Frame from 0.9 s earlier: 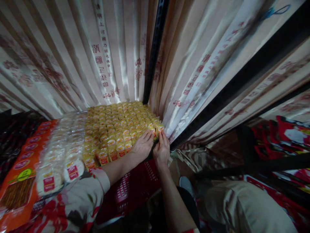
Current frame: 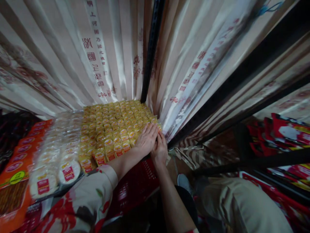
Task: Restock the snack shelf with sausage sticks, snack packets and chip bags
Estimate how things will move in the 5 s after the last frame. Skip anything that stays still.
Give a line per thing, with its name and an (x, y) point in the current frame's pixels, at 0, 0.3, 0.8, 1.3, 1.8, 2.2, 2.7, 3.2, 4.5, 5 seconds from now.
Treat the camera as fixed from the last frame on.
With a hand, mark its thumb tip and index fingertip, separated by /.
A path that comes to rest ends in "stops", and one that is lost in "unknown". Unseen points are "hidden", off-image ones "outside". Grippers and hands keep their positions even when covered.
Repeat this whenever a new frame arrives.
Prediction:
left hand: (155, 137)/(158, 129) (157, 137)/(158, 131) (157, 138)/(159, 130) (136, 174)/(143, 158) (129, 169)/(136, 156) (127, 169)/(132, 157) (108, 181)/(113, 164) (98, 185)/(97, 169) (98, 184)/(92, 168) (97, 183)/(92, 167)
right hand: (156, 142)/(157, 131) (154, 142)/(157, 133) (155, 141)/(157, 132) (142, 145)/(140, 141) (140, 146)/(139, 142) (136, 153)/(137, 145) (122, 161)/(120, 153) (123, 155)/(133, 142) (117, 154)/(128, 140) (117, 154)/(128, 140)

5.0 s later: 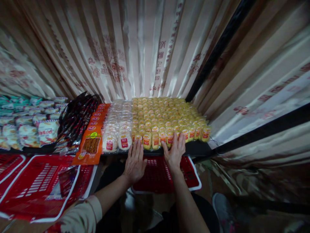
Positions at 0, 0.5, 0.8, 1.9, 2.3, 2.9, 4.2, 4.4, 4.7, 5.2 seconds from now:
left hand: (143, 159)/(143, 145) (140, 166)/(142, 154) (140, 161)/(143, 148) (118, 165)/(121, 168) unknown
right hand: (163, 141)/(175, 132) (152, 145)/(160, 134) (151, 143)/(164, 133) (155, 144)/(168, 134) (150, 174)/(157, 160) (132, 198)/(139, 181) (159, 149)/(156, 141) (153, 146)/(149, 140) (145, 144)/(142, 139) (155, 144)/(162, 134)

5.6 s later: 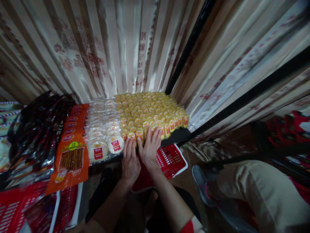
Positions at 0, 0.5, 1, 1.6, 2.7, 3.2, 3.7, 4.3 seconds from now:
left hand: (134, 154)/(135, 141) (132, 154)/(135, 140) (137, 152)/(135, 139) (137, 151)/(137, 140) (136, 150)/(142, 144) (133, 149)/(138, 142) (135, 148)/(139, 141) (135, 152)/(141, 147)
right hand: (139, 138)/(150, 128) (145, 128)/(162, 124) (142, 127)/(156, 122) (151, 129)/(160, 123) (152, 133)/(168, 127) (142, 136)/(160, 126) (141, 138)/(158, 127) (141, 137)/(158, 127)

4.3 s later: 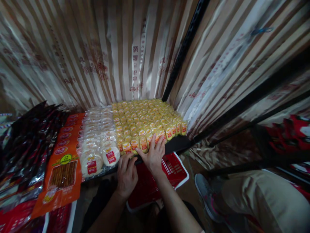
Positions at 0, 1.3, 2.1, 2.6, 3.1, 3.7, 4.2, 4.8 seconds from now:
left hand: (130, 165)/(137, 159) (154, 125)/(147, 119) (138, 111)/(134, 107) (133, 106)/(129, 104) (130, 105)/(124, 103) (139, 105)/(134, 102) (153, 106)/(148, 103) (161, 107)/(156, 103)

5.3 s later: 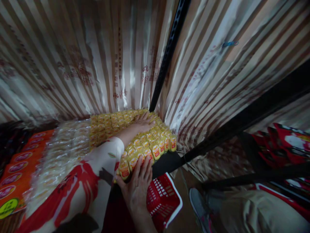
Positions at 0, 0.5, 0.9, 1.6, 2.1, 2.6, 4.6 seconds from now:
left hand: (155, 123)/(151, 117) (116, 199)/(125, 183) (99, 223)/(107, 203) (102, 211)/(107, 191) (97, 217)/(104, 197) outside/(45, 227) unknown
right hand: (116, 175)/(142, 157) (126, 171)/(141, 157) (117, 174)/(141, 157) (112, 185)/(118, 172) (106, 193)/(103, 180) (70, 229)/(64, 215) (45, 208)/(42, 188)

